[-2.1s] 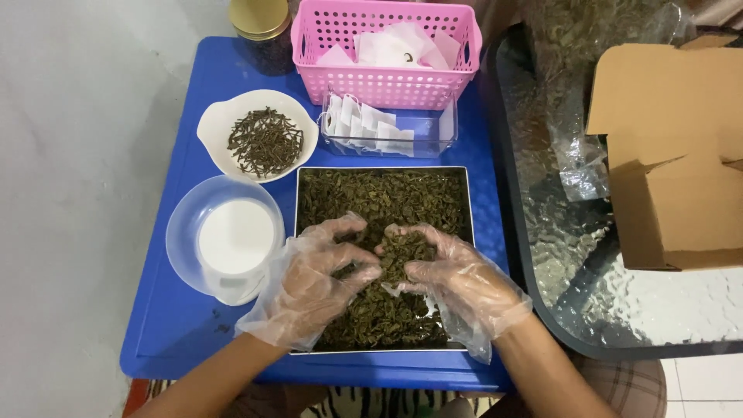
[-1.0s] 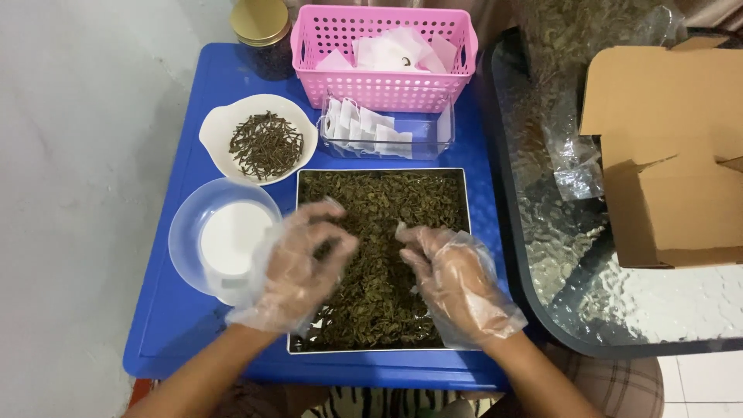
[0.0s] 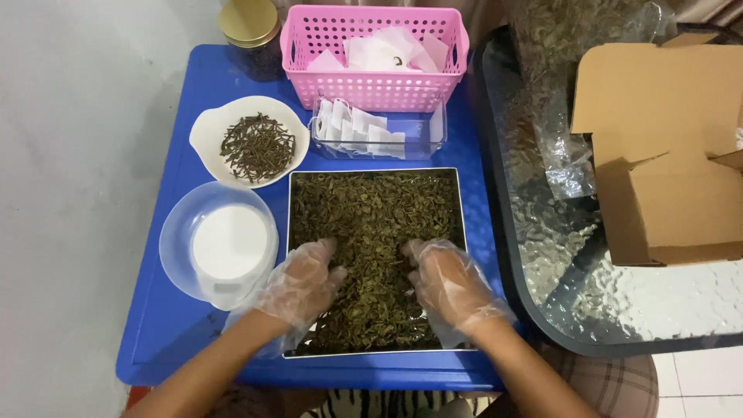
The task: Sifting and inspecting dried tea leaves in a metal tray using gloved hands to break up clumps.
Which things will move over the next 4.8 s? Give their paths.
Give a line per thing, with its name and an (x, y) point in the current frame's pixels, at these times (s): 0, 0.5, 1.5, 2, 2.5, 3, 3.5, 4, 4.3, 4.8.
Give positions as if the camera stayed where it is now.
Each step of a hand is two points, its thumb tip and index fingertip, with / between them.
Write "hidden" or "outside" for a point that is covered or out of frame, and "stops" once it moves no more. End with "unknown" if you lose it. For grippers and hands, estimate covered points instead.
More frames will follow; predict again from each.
dried green tea leaves: (374, 265) (375, 267) (377, 269) (375, 289) (375, 289) (379, 282) (372, 272) (382, 271) stops
left hand: (351, 270)/(337, 259) (352, 263)/(345, 250) (375, 269)/(366, 264) (313, 209)/(311, 207) (235, 135)/(226, 137) (352, 284)/(315, 251) (353, 274)/(319, 236) (371, 284)/(358, 230) (376, 269)/(393, 256) (369, 257)/(371, 264)
right hand: (422, 252)/(421, 252) (413, 251)/(410, 252) (416, 259)/(403, 260) (411, 273)/(401, 271) (434, 276)/(423, 268) (395, 306)/(406, 242) (386, 285)/(383, 251) (405, 276)/(391, 251) (405, 283)/(385, 259) (411, 274)/(390, 258)

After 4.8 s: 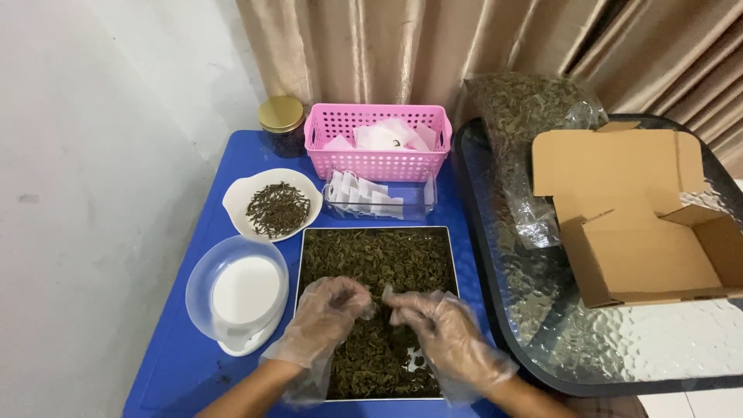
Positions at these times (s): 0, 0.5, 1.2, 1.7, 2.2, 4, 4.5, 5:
left hand: (367, 298)/(369, 305) (381, 313)/(380, 320) (385, 319)/(377, 333) (298, 220)/(298, 232) (322, 260)/(321, 258) (307, 327)/(319, 306) (348, 316)/(347, 289) (340, 310)/(338, 276)
right hand: (404, 313)/(385, 298) (384, 319)/(383, 308) (388, 319)/(388, 317) (404, 305)/(396, 301) (417, 297)/(402, 297) (411, 318)/(406, 272) (394, 326)/(396, 310) (410, 293)/(396, 285)

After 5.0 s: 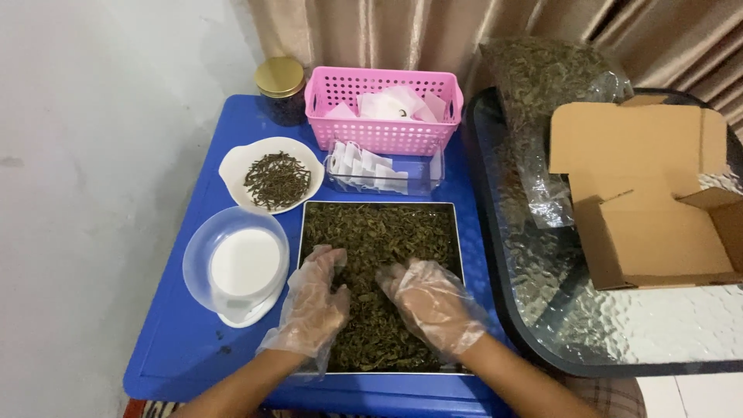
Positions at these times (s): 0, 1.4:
left hand: (343, 289)/(341, 254) (356, 296)/(349, 280)
right hand: (416, 274)/(402, 265) (409, 286)/(395, 278)

